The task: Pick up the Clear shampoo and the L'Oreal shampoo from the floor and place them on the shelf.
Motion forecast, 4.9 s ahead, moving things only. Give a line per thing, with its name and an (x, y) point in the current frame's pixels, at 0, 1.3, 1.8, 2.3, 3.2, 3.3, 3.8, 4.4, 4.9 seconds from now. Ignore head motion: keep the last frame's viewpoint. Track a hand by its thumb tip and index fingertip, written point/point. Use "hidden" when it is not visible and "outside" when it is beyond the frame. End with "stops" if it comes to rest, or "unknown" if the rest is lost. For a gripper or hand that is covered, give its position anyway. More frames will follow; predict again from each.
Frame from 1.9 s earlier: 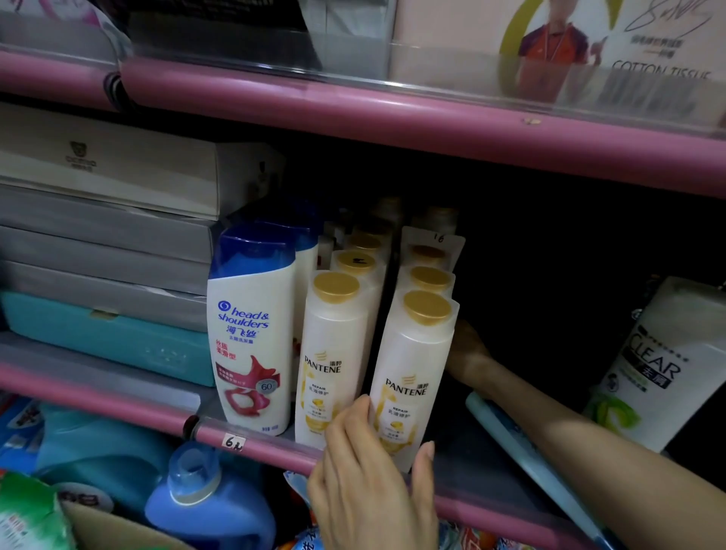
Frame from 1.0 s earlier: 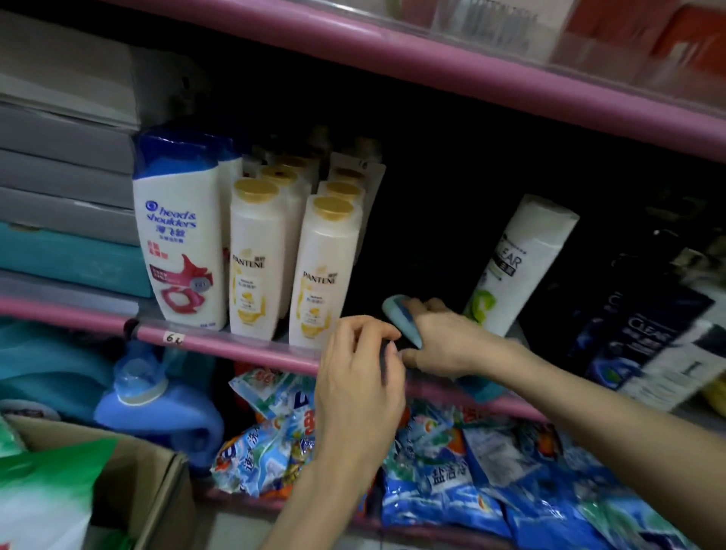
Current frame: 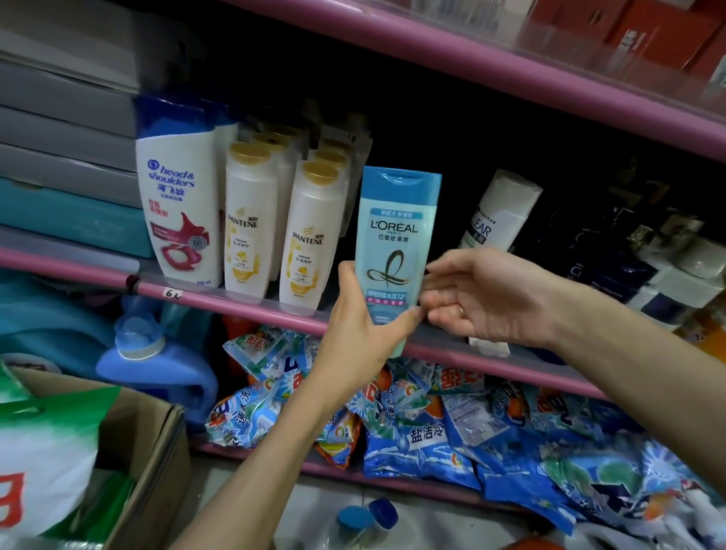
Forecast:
light blue L'Oreal shampoo bottle: (394, 259) (369, 253) stops
light blue L'Oreal shampoo bottle: (351, 524) (351, 524) (351, 524) (351, 524) (351, 524) (358, 515) (357, 505) (382, 521) (363, 435)
small Head & Shoulders bottle with lemon label: (381, 516) (381, 516) (381, 516) (381, 516) (381, 516) (380, 516) (375, 514) (484, 494) (472, 324)
left hand: (425, 309)/(385, 275) (381, 331)/(327, 288) (356, 327)/(329, 284) (342, 362)/(341, 331) outside/(339, 506) (345, 546)/(347, 489) (346, 513)/(348, 490) (381, 441)/(367, 419) (321, 371)/(313, 373)
right hand: (420, 265)/(400, 291) (354, 273)/(363, 247) (354, 302)/(355, 278) (387, 314)/(395, 292) (369, 529)/(372, 495) (368, 525)/(366, 489) (386, 522)/(384, 495) (514, 463)/(519, 439) (512, 329)/(531, 325)

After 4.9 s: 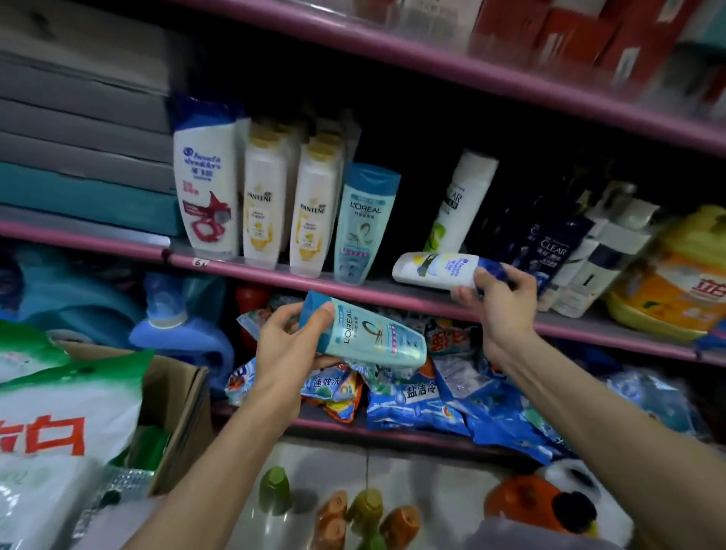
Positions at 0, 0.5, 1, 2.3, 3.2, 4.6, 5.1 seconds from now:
light blue L'Oreal shampoo bottle: (365, 333) (358, 313) (369, 320) (379, 171) (373, 167) stops
small Head & Shoulders bottle with lemon label: (448, 271) (444, 256) (428, 261) (428, 261) (428, 261) (427, 256) (478, 250)
left hand: (330, 306)/(324, 310) (328, 295)/(322, 294) (360, 279)/(355, 264) (370, 275)/(328, 247) (369, 277)/(330, 244) (405, 296)/(412, 293) (456, 274)/(457, 238)
right hand: (479, 273)/(495, 270) (459, 271)/(483, 265) (373, 348)/(367, 322) (365, 262)/(364, 237) (371, 263)/(360, 237) (428, 282)/(444, 254) (474, 239)/(458, 260)

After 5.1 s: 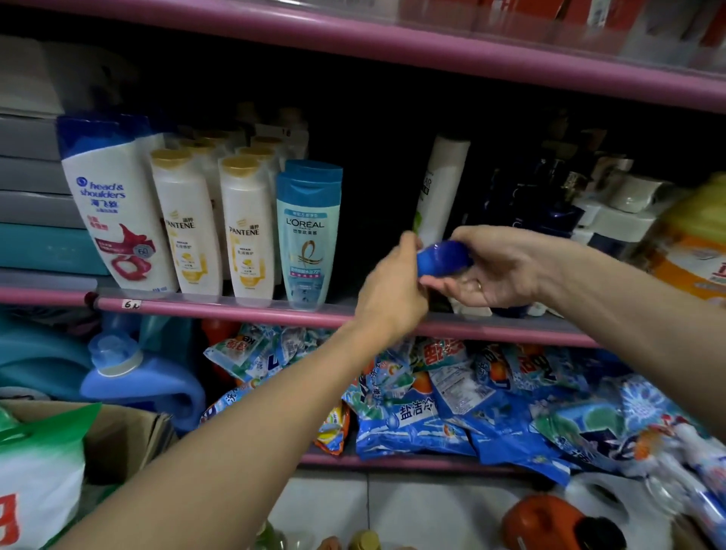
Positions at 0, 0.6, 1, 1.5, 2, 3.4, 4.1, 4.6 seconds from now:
small Head & Shoulders bottle with lemon label: (440, 261) (413, 258) (369, 252) stops
small white and pink Clear bottle: (471, 306) (471, 306) (471, 306) (471, 306) (461, 275) (428, 257) (425, 256) (421, 256)
left hand: (424, 289)/(421, 246) (438, 220)/(437, 194) (392, 216)/(397, 188) (382, 217)/(388, 186) (450, 300)/(457, 276) (447, 218)/(449, 195) (439, 220)/(445, 199) (437, 218)/(443, 193)
right hand: (440, 246)/(424, 272) (411, 276)/(414, 275) (355, 287)/(360, 267) (355, 295)/(360, 275) (444, 298)/(467, 275) (404, 298)/(409, 282) stops

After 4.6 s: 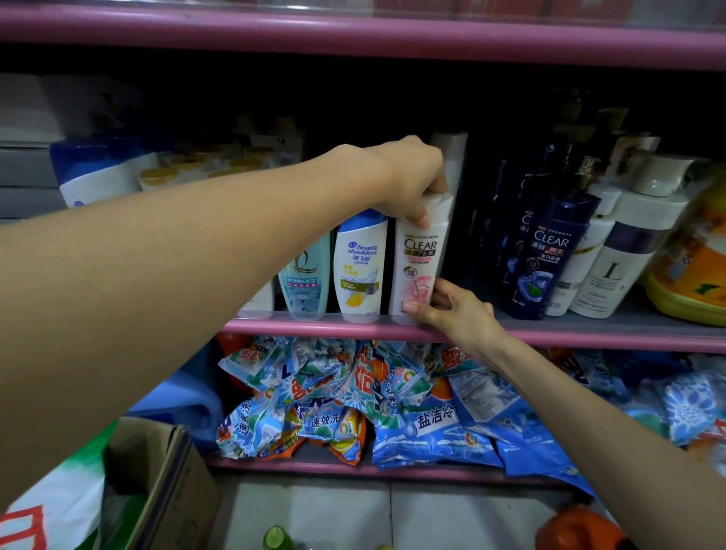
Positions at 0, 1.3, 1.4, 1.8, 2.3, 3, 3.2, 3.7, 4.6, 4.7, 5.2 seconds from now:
large white and green Clear bottle: (449, 161) (425, 165) (436, 153) (477, 225) (361, 324) (412, 326) (454, 230) (451, 218) (429, 186) (429, 185) (421, 184)
left hand: (433, 218)/(440, 190) (336, 261)/(343, 249) (348, 268)/(354, 253) (456, 359)/(411, 270) (475, 426)/(447, 350) (504, 433)/(475, 369) (479, 397)/(460, 369) (421, 351)/(395, 314) (435, 350)/(382, 296) (434, 349)/(382, 295) (429, 352)/(385, 294)
right hand: (404, 299)/(408, 281) (424, 166)/(442, 159) (438, 160)/(455, 156) (521, 191)/(536, 158) (411, 251)/(463, 138) (451, 273)/(477, 217) (480, 175)/(525, 121) (460, 183)/(488, 144) (416, 281)/(422, 253) (416, 283)/(420, 256) (419, 289)/(415, 262)

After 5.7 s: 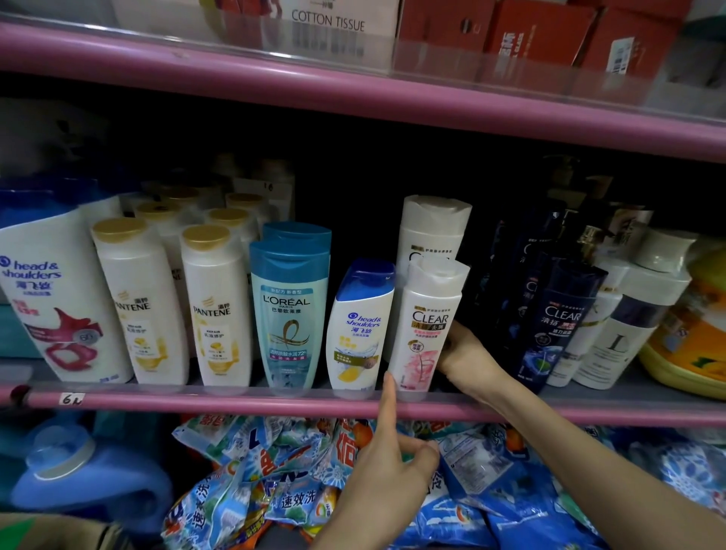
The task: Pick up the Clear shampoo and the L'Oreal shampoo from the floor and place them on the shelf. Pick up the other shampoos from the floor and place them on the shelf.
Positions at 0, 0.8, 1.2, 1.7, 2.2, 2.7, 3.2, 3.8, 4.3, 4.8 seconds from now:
small white and pink Clear bottle: (425, 329) (425, 329) (425, 329) (426, 328) (422, 334) (414, 352) stops
left hand: (437, 439)/(382, 366) (432, 436)/(385, 362) (431, 431)/(387, 362) (432, 424)/(385, 362) (424, 430)/(387, 367) outside outside outside outside outside/(362, 526)
right hand: (415, 355)/(412, 321) (418, 371)/(412, 330) (425, 360)/(416, 323) (404, 382)/(406, 349) (405, 385)/(413, 350) outside outside outside (457, 512)/(459, 498) (408, 396)/(420, 373)

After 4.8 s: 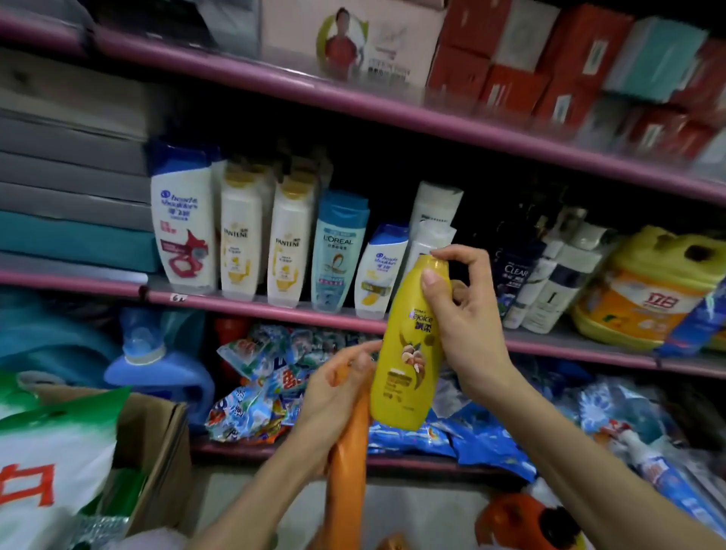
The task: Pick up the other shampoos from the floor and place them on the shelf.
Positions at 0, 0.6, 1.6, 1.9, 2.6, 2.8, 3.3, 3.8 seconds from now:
yellow Rejoice shampoo bottle: (411, 344) (414, 338) (459, 279) (461, 280) (455, 274) (456, 274) (458, 265) (456, 253)
orange shampoo bottle: (348, 459) (350, 449) (357, 401) (361, 402) (359, 382) (353, 370) (353, 365) (348, 357)
left hand: (374, 356)/(390, 349) (409, 387)/(403, 378) (363, 323)/(366, 345) (366, 323)/(368, 346) (359, 312)/(362, 332) (345, 300)/(349, 320) (340, 299)/(344, 315) (306, 295)/(316, 306)
right hand: (425, 269)/(432, 259) (415, 277)/(421, 256) (470, 251)/(462, 240) (471, 252)/(461, 240) (448, 298)/(463, 282) (432, 301)/(459, 287) (431, 298)/(477, 281) (441, 288)/(472, 270)

